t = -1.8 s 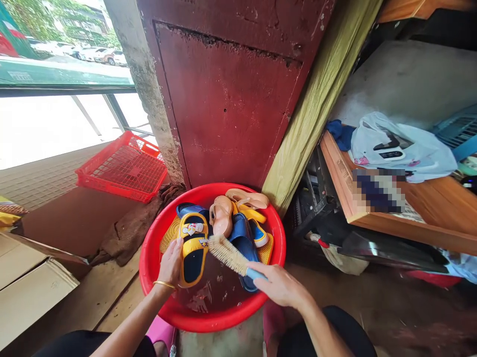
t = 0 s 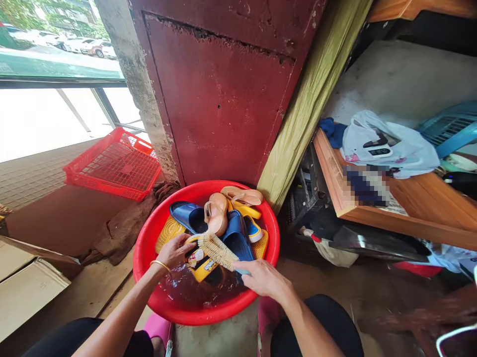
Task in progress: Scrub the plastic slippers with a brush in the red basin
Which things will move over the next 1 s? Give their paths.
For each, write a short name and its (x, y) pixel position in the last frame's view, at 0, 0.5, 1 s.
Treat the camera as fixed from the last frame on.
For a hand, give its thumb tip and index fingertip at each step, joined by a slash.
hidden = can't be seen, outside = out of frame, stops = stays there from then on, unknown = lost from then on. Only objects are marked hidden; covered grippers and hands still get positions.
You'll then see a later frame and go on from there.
scrub brush with blue handle: (219, 253) (208, 242) (257, 215)
right hand: (248, 280)/(232, 266) (236, 272)/(225, 256) (268, 245)/(262, 230)

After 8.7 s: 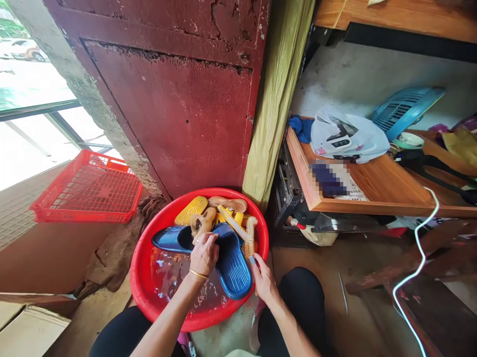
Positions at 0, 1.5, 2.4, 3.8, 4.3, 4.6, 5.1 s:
scrub brush with blue handle: (251, 239) (213, 277) (207, 283) hidden hidden hidden (195, 287)
navy blue plastic slipper: (231, 263) (184, 271) (191, 275) (178, 245) (181, 245) (182, 245) (181, 251)
left hand: (212, 245)/(219, 239) (174, 290)/(178, 274) (188, 275)/(184, 268) (175, 254)/(179, 250) unknown
right hand: (253, 260)/(251, 254) (239, 296)/(229, 285) (233, 294)/(224, 289) unknown

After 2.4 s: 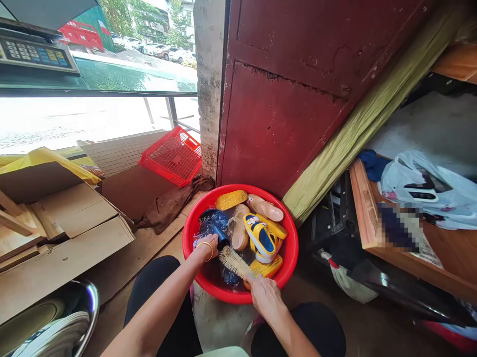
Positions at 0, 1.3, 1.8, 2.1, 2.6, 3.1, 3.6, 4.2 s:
scrub brush with blue handle: (236, 265) hidden hidden hidden (230, 261) (232, 235) (242, 238) (234, 232)
navy blue plastic slipper: (221, 252) (221, 222) (223, 222) (224, 223) (224, 227) (221, 242) (221, 239) (224, 247)
left hand: (221, 249)/(219, 242) (220, 228)/(221, 226) unknown

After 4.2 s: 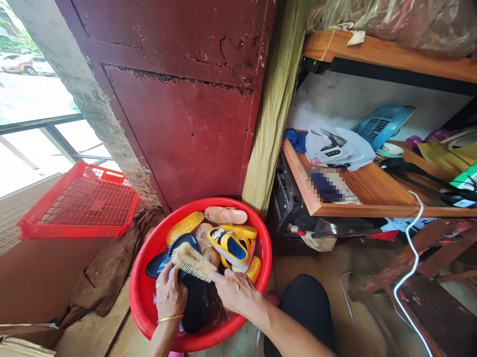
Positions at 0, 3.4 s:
scrub brush with blue handle: (195, 264) (214, 300)
navy blue plastic slipper: (192, 285) (186, 295)
left hand: (176, 280)/(181, 264) (166, 281)/(168, 282)
right hand: (221, 286)/(213, 279) (236, 324)/(232, 322)

